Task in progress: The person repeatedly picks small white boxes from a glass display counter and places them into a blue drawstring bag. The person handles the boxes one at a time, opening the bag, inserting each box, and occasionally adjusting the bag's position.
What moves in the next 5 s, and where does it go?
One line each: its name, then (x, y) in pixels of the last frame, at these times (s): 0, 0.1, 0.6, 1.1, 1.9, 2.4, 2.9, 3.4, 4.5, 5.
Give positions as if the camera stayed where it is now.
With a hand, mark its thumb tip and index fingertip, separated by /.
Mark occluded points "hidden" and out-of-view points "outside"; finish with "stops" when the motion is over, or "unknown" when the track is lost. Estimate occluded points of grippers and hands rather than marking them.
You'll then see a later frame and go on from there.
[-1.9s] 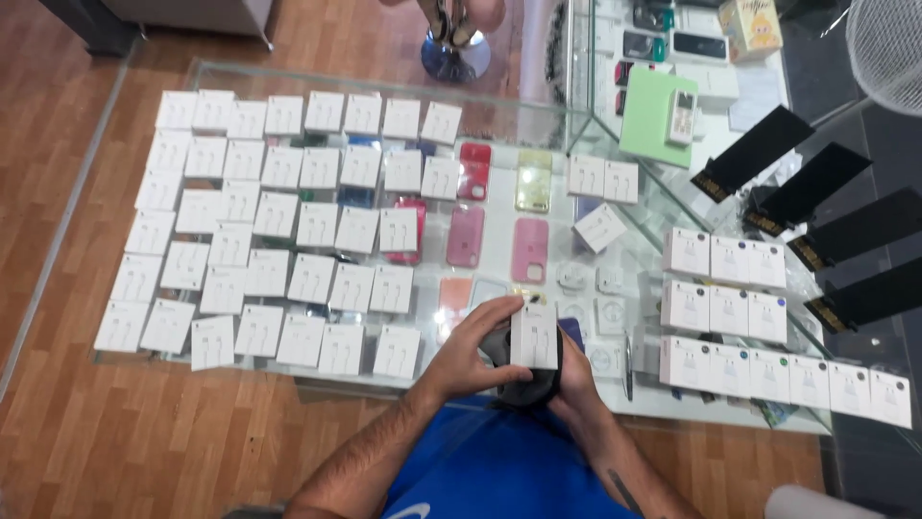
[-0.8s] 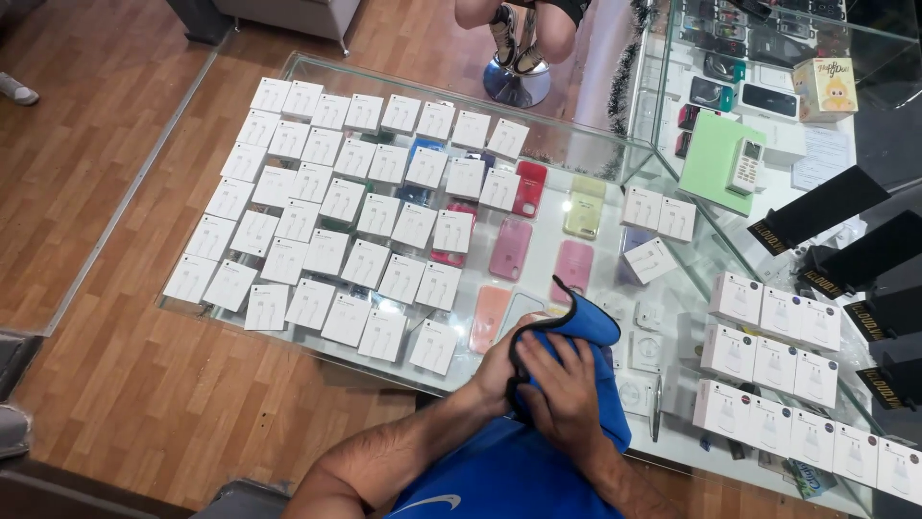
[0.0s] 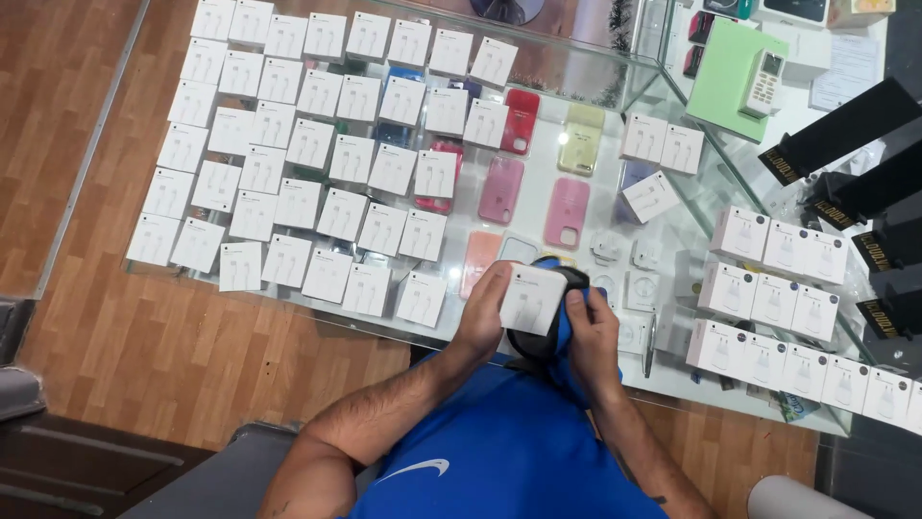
blue and gray cloth: (556, 329) (550, 338) (543, 334) (516, 326) (521, 328) (519, 330) (527, 322) (620, 340) (608, 326) (621, 308)
small white cable box: (532, 300) (535, 302) (542, 273) (489, 187) (498, 178) (491, 178) (481, 177) stops
small white cable box: (650, 196) (650, 196) (650, 196) (650, 196) (650, 196) (650, 196) (650, 196) (649, 200) (626, 283) (577, 252)
left hand: (498, 267)/(522, 269) (504, 266)/(528, 270) (559, 297)/(532, 233) (506, 200)/(479, 163) (517, 184)/(494, 142) (510, 174)/(476, 139) (610, 198)/(602, 154) (632, 232)/(643, 188) (616, 323)/(613, 268) (588, 283)/(564, 229)
right hand: (571, 294)/(562, 284) (572, 298)/(560, 289) (567, 288)/(554, 283) (534, 300)/(521, 298) (535, 299)/(520, 298) (536, 299)/(520, 297) (565, 302)/(540, 292) (711, 356)/(684, 317) (683, 283)/(629, 241) (704, 289)/(654, 250)

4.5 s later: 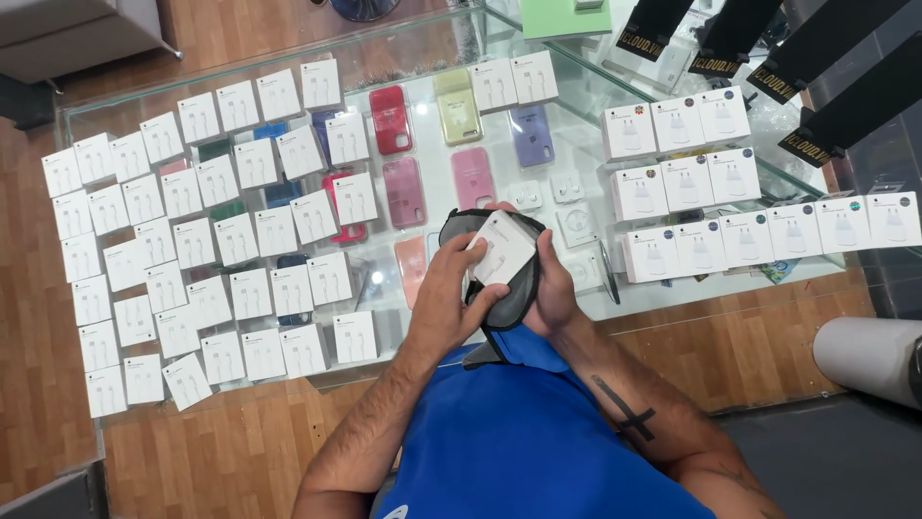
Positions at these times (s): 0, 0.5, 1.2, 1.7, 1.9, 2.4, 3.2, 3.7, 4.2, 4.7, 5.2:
blue and gray cloth: (507, 296) (521, 269) (478, 266) (469, 274) (468, 278) (469, 296) (491, 283) (480, 278) (492, 277) (500, 290) (499, 306)
small white cable box: (501, 249) (453, 237) hidden hidden hidden hidden (466, 270) (434, 270) (393, 267) (387, 265) (377, 273)
left hand: (508, 292)/(485, 241) (472, 263)/(438, 218) (386, 259)/(454, 241) (394, 265)/(468, 254) (409, 267)/(469, 257) (434, 279)/(458, 264) (426, 272)/(434, 253) (457, 291)/(408, 248) (413, 277)/(377, 249) (418, 265)/(407, 255) (493, 170)/(486, 153)
right hand: (556, 224)/(496, 204) (584, 217)/(531, 199) (423, 310)/(408, 282) (424, 307)/(412, 281) (430, 312)/(414, 287) (446, 297)/(430, 282) (512, 249)/(499, 246) (501, 251)/(495, 254) (525, 246)/(502, 239) (534, 253)/(513, 251) (532, 275)/(514, 286)

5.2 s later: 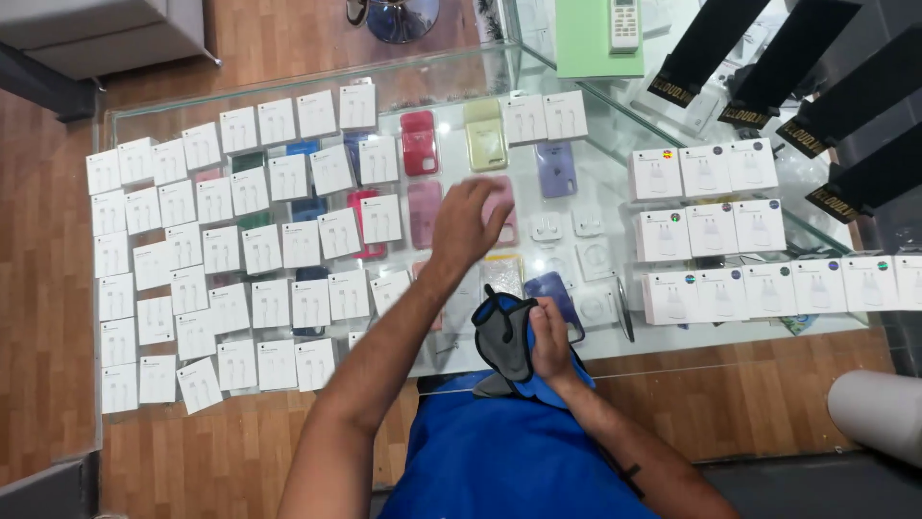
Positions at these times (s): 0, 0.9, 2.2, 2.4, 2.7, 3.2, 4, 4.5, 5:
blue and gray cloth: (507, 337) (507, 337) (546, 347) (526, 362) (523, 352) (500, 380) (517, 353) (540, 358) (538, 362)
small white cable box: (524, 118) hidden (510, 257) (509, 304) (518, 274) (488, 268) (550, 275) (629, 249) (589, 275)
left hand: (511, 205)/(506, 188) (493, 189)/(469, 174) (518, 300)/(492, 260) (514, 309)/(501, 279) (517, 322)/(507, 284) (483, 321)/(459, 277) (421, 338)/(410, 302) (115, 382)/(127, 382) outside/(5, 465)
right hand: (542, 309)/(523, 318) (538, 305)/(525, 310) (567, 303)/(532, 279) (535, 356)/(521, 283) (540, 357)/(544, 265) (522, 312)/(493, 271) (580, 275)/(553, 254) (667, 268)/(642, 221) (611, 286)/(584, 252)

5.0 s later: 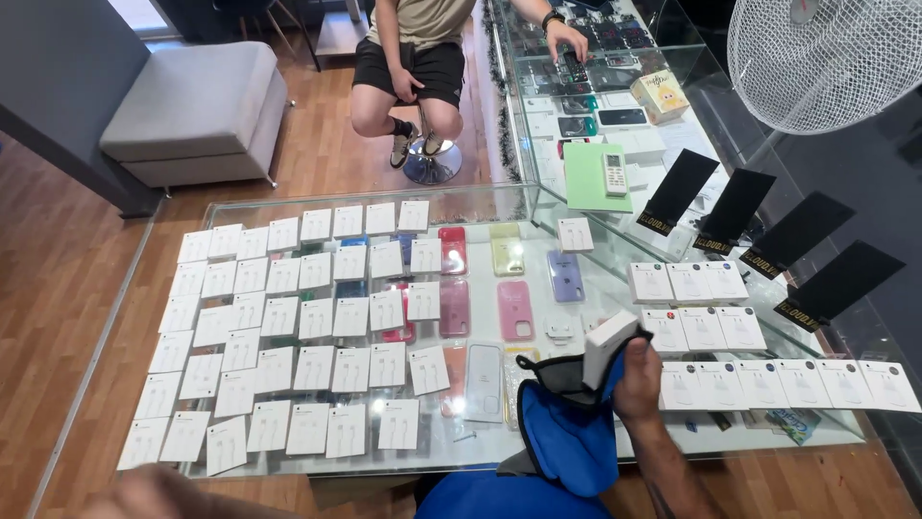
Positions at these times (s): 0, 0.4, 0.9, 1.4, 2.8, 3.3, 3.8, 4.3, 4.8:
blue and gray cloth: (571, 421) (563, 432) (567, 442) (553, 388) (534, 389) (541, 390) (578, 386) (557, 414) (564, 407)
small white cable box: (609, 346) (549, 387) (537, 406) (517, 399) (512, 357) (520, 369) (447, 424) (470, 436) (439, 423)
left hand: (115, 432)/(132, 438) (490, 393)/(508, 389) (533, 431)/(524, 368) (514, 414)/(507, 369) (516, 363)/(522, 348) (482, 355)/(512, 345) (429, 406)/(419, 408) (489, 448)/(477, 428) (469, 420)/(464, 402)
right hand: (631, 345)/(605, 325) (579, 371)/(552, 359) (556, 373)/(537, 387) (592, 363)/(553, 373) (529, 399)/(522, 367) (574, 366)/(558, 341) (658, 336)/(654, 311) (522, 405)/(543, 423) (524, 398)/(539, 417)

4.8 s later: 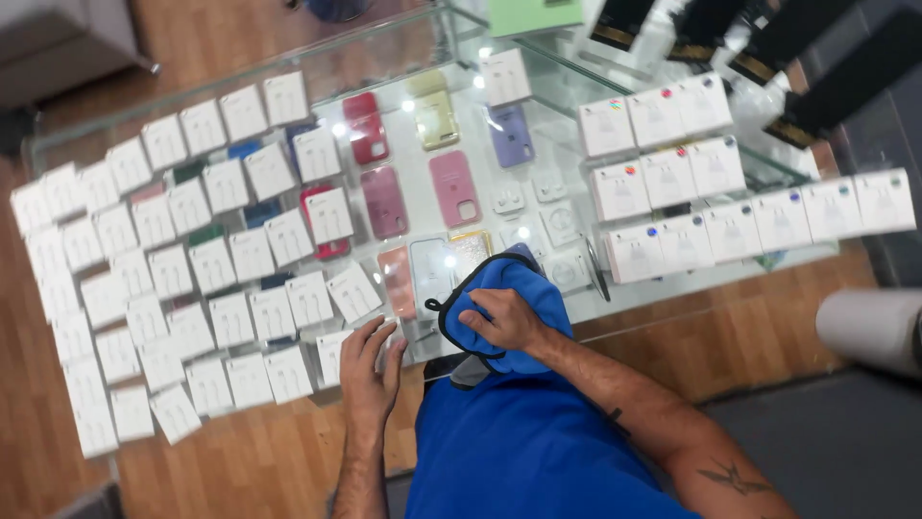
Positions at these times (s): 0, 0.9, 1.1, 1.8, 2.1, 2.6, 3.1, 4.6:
blue and gray cloth: (507, 306) (533, 315) (537, 306) (546, 314) (551, 304) (548, 284) (502, 292) (503, 326)
small white cable box: (504, 76) (493, 110) (470, 126) (461, 164) (469, 155) (470, 246) (453, 262) (449, 296)
left hand: (404, 343)/(395, 326) (531, 151)/(507, 132) (495, 157)/(476, 155) (471, 194)/(462, 213) (500, 160)/(446, 140) (446, 261)/(443, 223) (445, 304)/(455, 263) (475, 320)/(414, 244)
right hand: (460, 308)/(482, 321) (596, 336)/(585, 325) (623, 298)/(591, 270) (611, 290)/(571, 275) (599, 306)/(572, 271) (606, 279)/(589, 251) (453, 364)/(470, 315) (510, 376)/(484, 347)

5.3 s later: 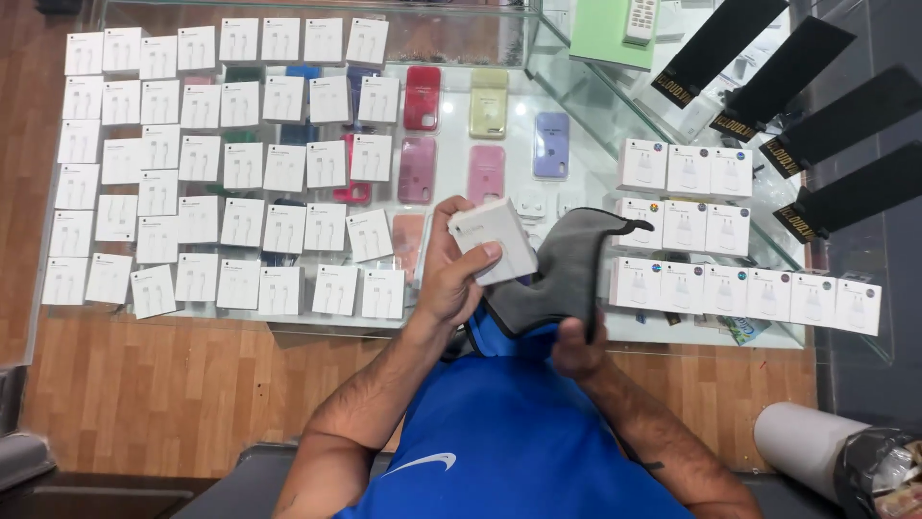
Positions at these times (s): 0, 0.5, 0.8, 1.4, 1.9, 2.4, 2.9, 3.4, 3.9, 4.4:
blue and gray cloth: (550, 285) (520, 292) (527, 305) (527, 282) (508, 274) (509, 274) (507, 315) (514, 301) (493, 313) (489, 315)
small white cable box: (493, 241) (519, 258) (492, 236) hidden hidden (481, 267) (497, 269) (493, 252) (450, 159) (427, 63)
left hand: (499, 251)/(467, 205) (529, 249)/(508, 209) (515, 268)/(505, 200) (484, 237)/(533, 227) (470, 232)/(513, 203) (480, 256)/(499, 215) (487, 257)/(453, 220) (498, 288)/(482, 221) (464, 190)/(431, 126) (430, 92)/(432, 51)
right hand: (555, 322)/(551, 301) (569, 266)/(553, 246) (567, 276)/(547, 263) (511, 313)/(523, 246) (487, 324)/(491, 247) (508, 308)/(521, 244) (527, 265)/(521, 256) (548, 263)/(539, 257) (488, 284)/(494, 308) (500, 292)/(490, 295)

